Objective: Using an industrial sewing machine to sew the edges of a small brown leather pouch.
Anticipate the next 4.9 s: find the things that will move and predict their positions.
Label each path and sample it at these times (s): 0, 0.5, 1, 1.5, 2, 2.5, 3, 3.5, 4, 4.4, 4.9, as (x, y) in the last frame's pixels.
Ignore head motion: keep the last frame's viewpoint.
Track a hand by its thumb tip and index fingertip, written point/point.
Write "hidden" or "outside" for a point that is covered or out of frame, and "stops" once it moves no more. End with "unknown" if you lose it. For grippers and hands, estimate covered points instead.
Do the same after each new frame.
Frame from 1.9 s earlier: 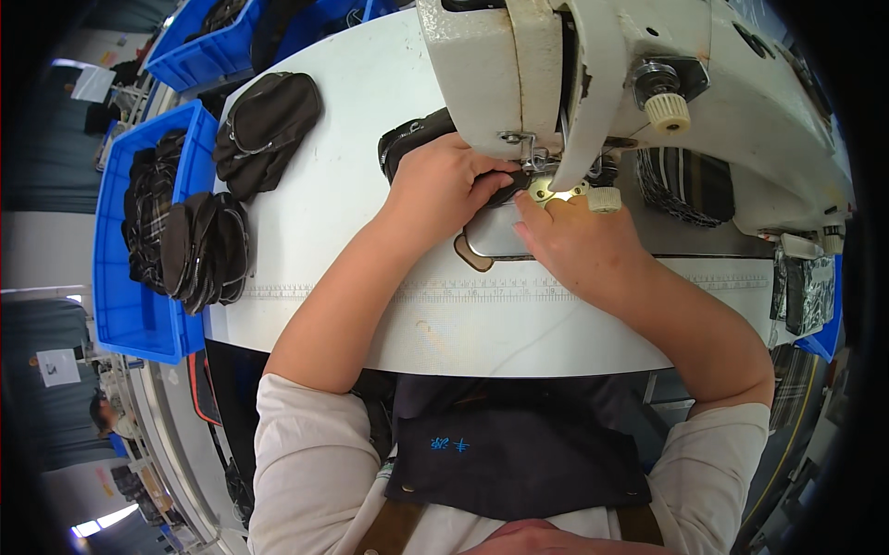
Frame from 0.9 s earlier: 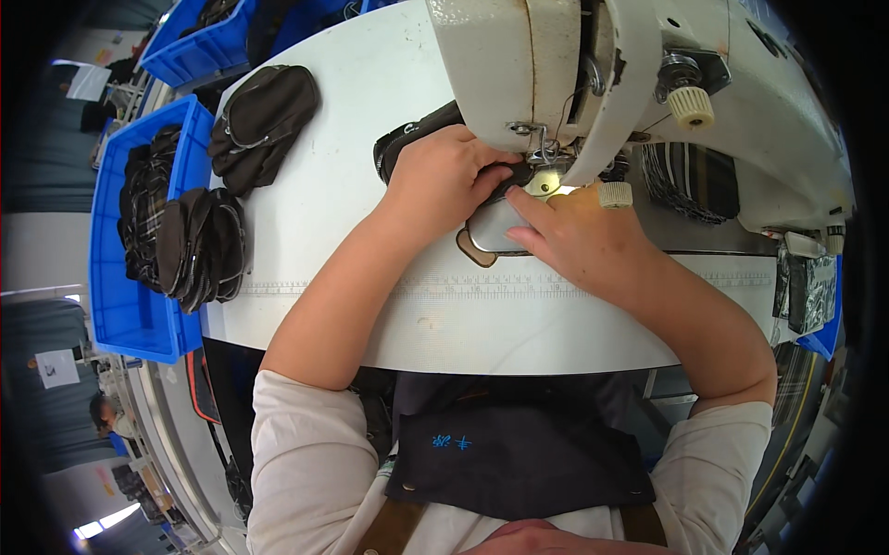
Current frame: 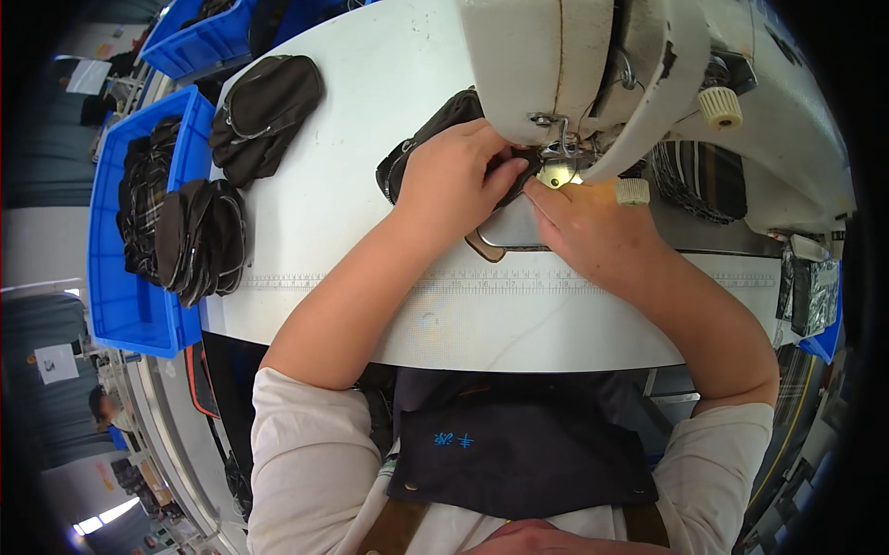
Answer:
small brown zippered pouch: (447, 155) (458, 180) (462, 182) (475, 195) (479, 196) (481, 197) (484, 205) (481, 178) (487, 178) (484, 169) (480, 175)
left hand: (515, 172)/(511, 145) (502, 213)/(523, 173) (506, 217)/(530, 178) (527, 235)/(534, 174) (500, 245)/(531, 188) (486, 221)/(523, 198) (490, 245)/(529, 208) (500, 202)/(527, 171) (507, 226)/(536, 176) (505, 197)/(524, 176) (510, 221)/(529, 203)
right hand: (551, 215)/(539, 186) (567, 218)/(555, 200) (556, 237)/(551, 219) (565, 231)/(554, 204) (556, 264)/(541, 241) (557, 259)/(535, 234) (574, 264)/(552, 238) (569, 242)/(543, 212) (565, 236)/(539, 207) (549, 245)/(537, 224) (549, 271)/(537, 235)

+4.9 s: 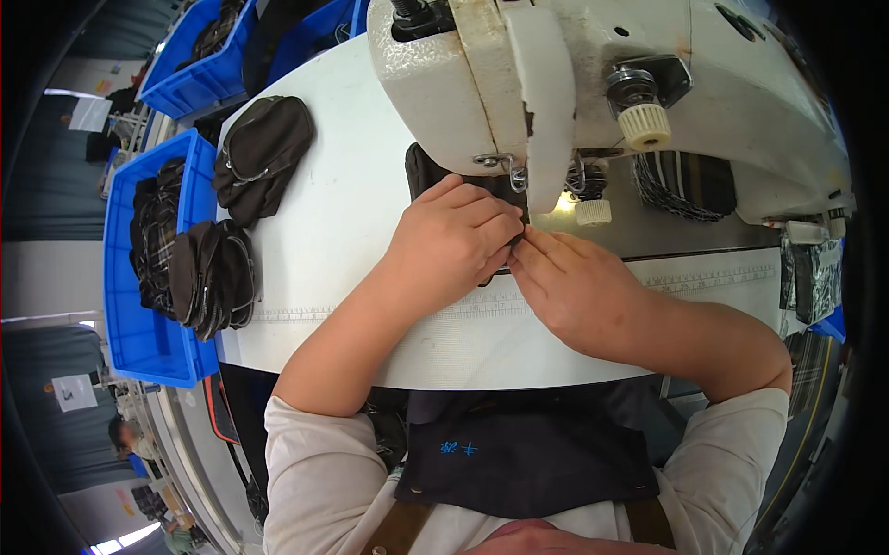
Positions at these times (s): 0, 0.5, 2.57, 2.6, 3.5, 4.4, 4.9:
small brown zippered pouch: (465, 203) (467, 197) (455, 172) stops
left hand: (498, 244)/(514, 226) (507, 240)/(515, 220) (480, 220)/(480, 178) (478, 224)/(482, 182) (461, 180)/(452, 160) (501, 226)/(489, 216) (490, 216)/(498, 195)
right hand: (540, 290)/(525, 256) (541, 291)/(521, 255) (528, 275)/(514, 238) (528, 275)/(514, 238) (523, 276)/(516, 241) (524, 288)/(508, 248) (522, 280)/(513, 231)

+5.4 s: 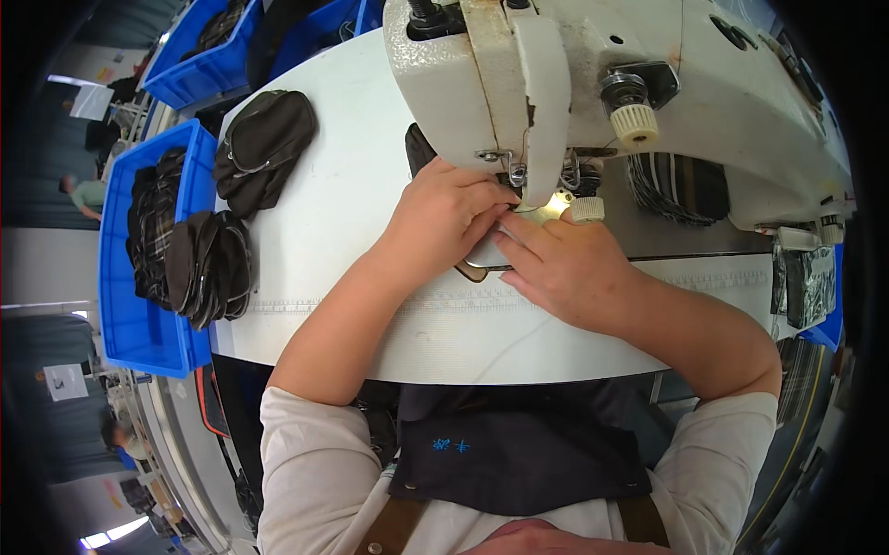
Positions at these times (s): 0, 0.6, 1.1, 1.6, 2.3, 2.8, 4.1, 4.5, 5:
small brown zippered pouch: (456, 178) (455, 174) (447, 173) (446, 168) (442, 178) (443, 185) (441, 182) (443, 189) (441, 192)
left hand: (495, 217)/(506, 201) (487, 217)/(510, 200) (491, 213)/(511, 194) (486, 218)/(505, 200) (492, 223)/(513, 197) (485, 234)/(501, 191) (484, 206)/(499, 189) (500, 216)/(509, 202) (486, 224)/(506, 205)
right hand: (512, 280)/(507, 239) (515, 284)/(512, 245) (520, 287)/(508, 239) (516, 293)/(500, 244) (514, 285)/(520, 247) (516, 278)/(514, 244) (502, 300)/(490, 254) (507, 307)/(505, 265) (508, 304)/(505, 264)

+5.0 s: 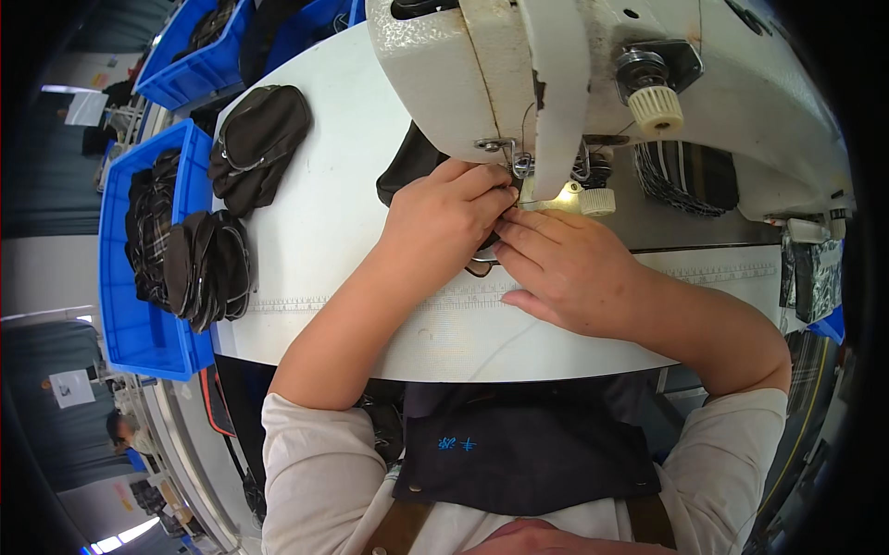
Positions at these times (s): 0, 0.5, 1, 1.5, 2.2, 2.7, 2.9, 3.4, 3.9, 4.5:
left hand: (489, 215)/(510, 195) (501, 224)/(518, 195) (502, 227)/(512, 198) (493, 240)/(520, 205) (506, 228)/(511, 204) (504, 221)/(510, 194) (497, 209)/(505, 185) (480, 209)/(484, 199) (487, 210)/(484, 193) (490, 217)/(502, 199)
right hand: (513, 298)/(510, 257) (535, 295)/(535, 264) (531, 291)/(518, 255) (530, 300)/(517, 263) (531, 281)/(527, 248) (532, 269)/(527, 234) (534, 263)/(530, 228) (528, 260)/(525, 223) (529, 262)/(519, 223) (523, 274)/(518, 242)

